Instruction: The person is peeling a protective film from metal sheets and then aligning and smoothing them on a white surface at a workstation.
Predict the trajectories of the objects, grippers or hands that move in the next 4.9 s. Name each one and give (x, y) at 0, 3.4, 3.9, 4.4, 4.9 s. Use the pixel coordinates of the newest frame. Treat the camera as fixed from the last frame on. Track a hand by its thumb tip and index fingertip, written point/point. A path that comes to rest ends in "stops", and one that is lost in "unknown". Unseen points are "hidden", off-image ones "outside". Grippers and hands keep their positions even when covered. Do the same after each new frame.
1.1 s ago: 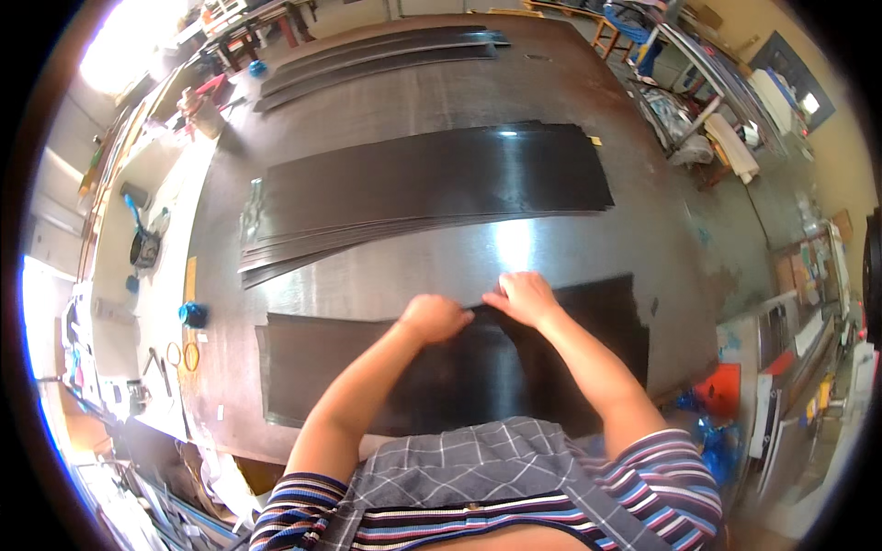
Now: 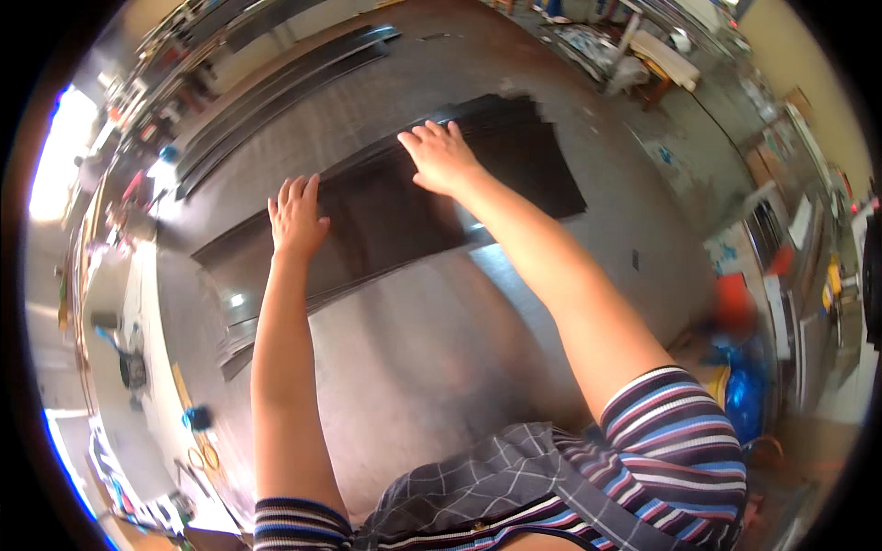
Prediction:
left hand: (323, 211)/(315, 177) (788, 54)/(782, 33) (704, 117)/(701, 116) (727, 115)/(724, 113) (754, 150)/(753, 153)

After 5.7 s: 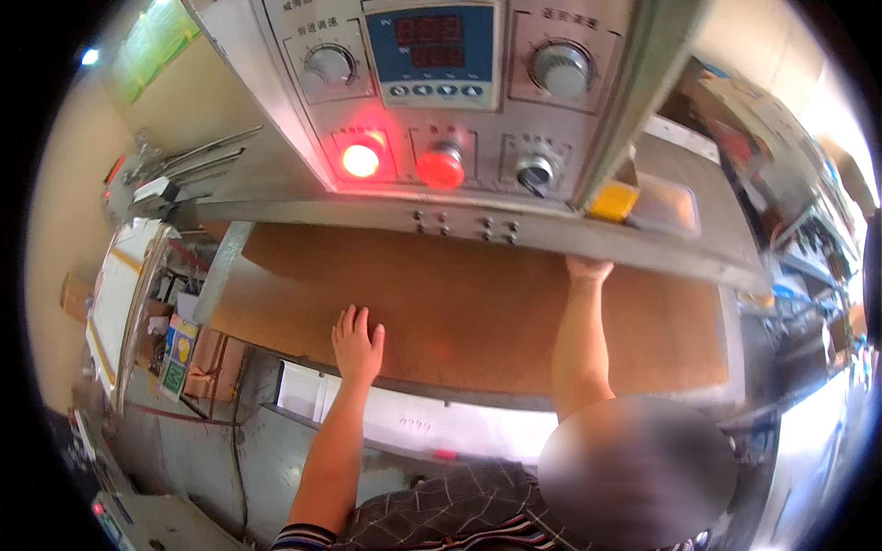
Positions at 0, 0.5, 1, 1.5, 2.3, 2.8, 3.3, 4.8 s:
large white cover paper: hidden hidden hidden (570, 268) (586, 244) (547, 265) (532, 257) (510, 169)
stack of narrow glossy black sheets: hidden hidden hidden hidden (550, 305) (579, 336) (521, 332) (624, 316)
left hand: (378, 328)/(363, 310) (376, 336)/(360, 318) (423, 301)/(410, 279) (492, 268)/(515, 233) (534, 259)/(538, 248) (568, 299)/(582, 295) (560, 316)/(568, 287) (539, 260)/(549, 263)
right hand: (617, 236)/(602, 218) (593, 255)/(578, 245) (599, 266)/(585, 254) (617, 272)/(611, 249) (628, 336)/(632, 339) (634, 361)/(640, 365) (639, 384)/(632, 380) (654, 476)/(655, 472)

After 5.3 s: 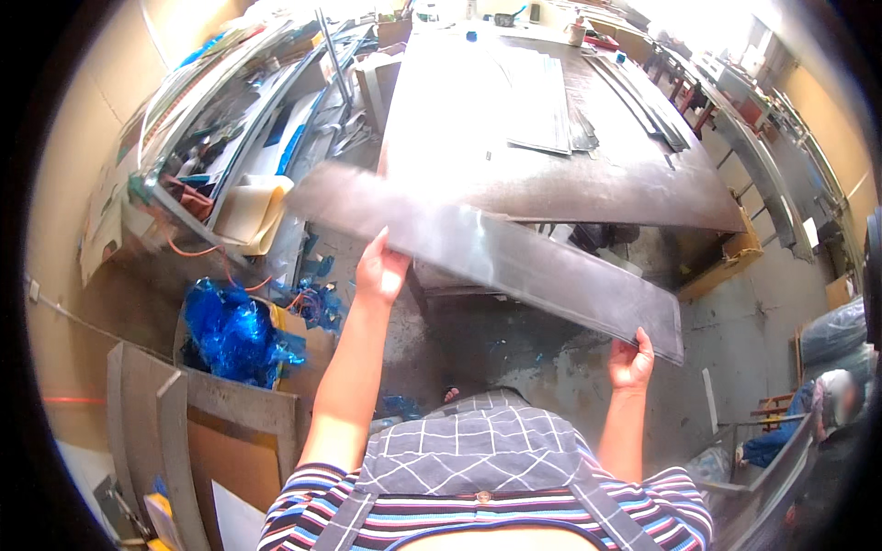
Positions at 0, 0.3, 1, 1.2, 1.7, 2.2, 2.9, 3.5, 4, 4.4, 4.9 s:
stack of narrow glossy black sheets: (489, 255) (521, 229) (548, 179) (548, 179) (546, 152) (544, 136) (575, 126) stops
wide black sheet: hidden hidden hidden hidden hidden hidden (632, 219) (563, 167) (481, 191) (494, 174) (494, 174)
left hand: (383, 230)/(393, 219) (454, 253)/(459, 251) (317, 350)/(327, 351) (269, 360)/(278, 360) (373, 226)/(380, 228) (443, 171)/(450, 163) (533, 192)/(549, 180) (538, 151)/(535, 157) (428, 145)/(410, 145) (528, 168)/(540, 158) (518, 174)/(536, 165)
right hand: (638, 329)/(636, 325) (580, 331)/(570, 324) (543, 268)/(533, 273) (552, 283)/(561, 284) (553, 279)/(597, 273) (527, 260)/(570, 257) (654, 311)/(656, 313) (518, 230)/(521, 229) (500, 234)/(506, 252) (652, 295)/(643, 300) (645, 291)/(637, 299)

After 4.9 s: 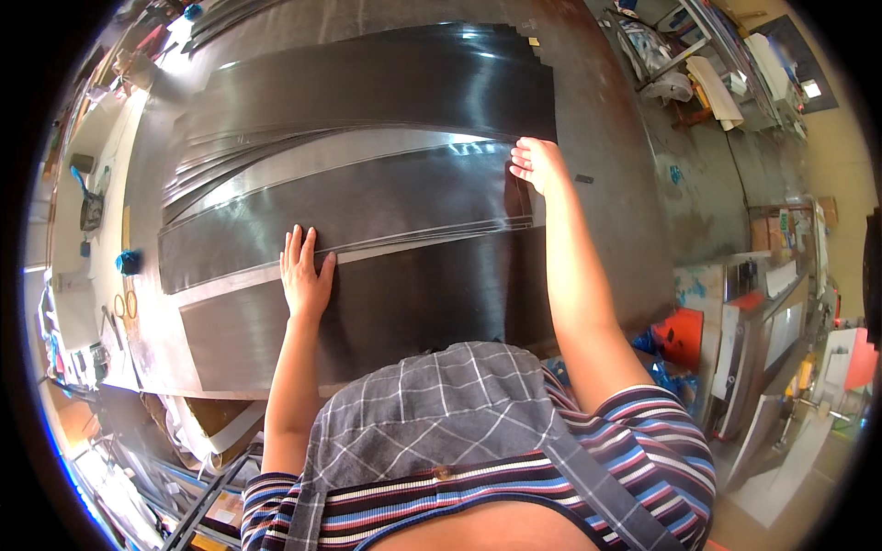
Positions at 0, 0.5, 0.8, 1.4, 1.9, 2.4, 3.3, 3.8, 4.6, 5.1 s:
black sheet with white backing: (347, 204) (352, 205) (355, 202) (307, 209) (383, 240) (383, 289) (330, 313) (333, 312) (330, 309) (345, 305)
right hand: (520, 137)/(515, 143) (525, 124)/(522, 134) (525, 126)/(526, 137) (528, 163)/(539, 154) (600, 295)/(596, 296) (599, 282)/(603, 296) (436, 276)/(436, 269) (420, 288)/(417, 275) stops

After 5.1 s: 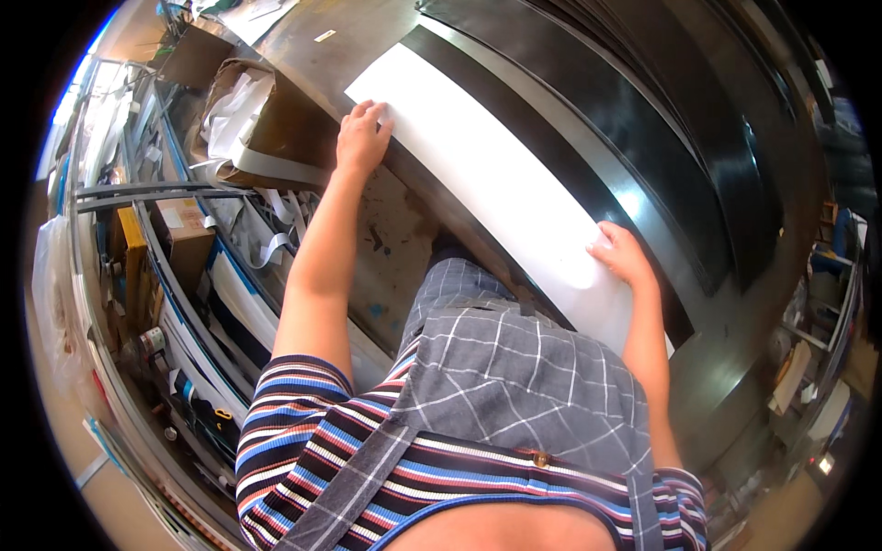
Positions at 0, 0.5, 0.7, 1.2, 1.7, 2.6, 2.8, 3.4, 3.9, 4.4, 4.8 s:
black sheet with white backing: (503, 190) (490, 181) (495, 183) (505, 210) (506, 214) (508, 224) (510, 223) (500, 230) (496, 234) (504, 228) (504, 229)
left hand: (389, 123)/(382, 104) (380, 121)/(373, 101) (384, 120)/(376, 101) (372, 118)/(363, 99) (360, 112)/(353, 94) (554, 287)/(580, 272) (551, 288)/(582, 268) (492, 208)/(486, 162) (410, 110)/(391, 78) (404, 105)/(427, 74) (408, 87)/(399, 89)
right hand: (590, 247)/(593, 238) (584, 243)/(585, 236) (585, 247)/(588, 241) (635, 317)/(647, 320) (630, 311)/(639, 314) (629, 307)/(636, 311) (624, 307)/(638, 312) (606, 327)/(646, 332) (618, 366)/(650, 370) (501, 242)/(543, 210) (503, 237)/(546, 207)

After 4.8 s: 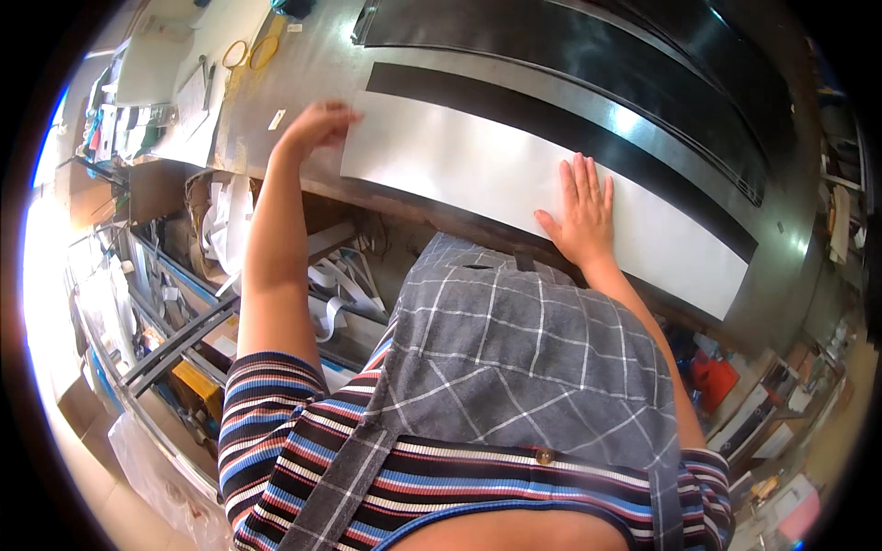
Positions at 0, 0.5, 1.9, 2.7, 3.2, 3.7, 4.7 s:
wide black sheet: hidden hidden (678, 29) outside (486, 153) (495, 179) (495, 179)
left hand: (363, 115)/(355, 120) (350, 156)/(336, 122) (550, 92)/(547, 55) (448, 58)/(454, 59) (321, 159)/(330, 149) (405, 113)/(384, 86) (468, 108)/(462, 70)
right hand: (540, 210)/(567, 162) (523, 208)/(549, 160) (740, 157)/(738, 155) (767, 157)/(772, 143) (643, 250)/(644, 246) (653, 148)/(660, 147) (665, 132)/(673, 141)

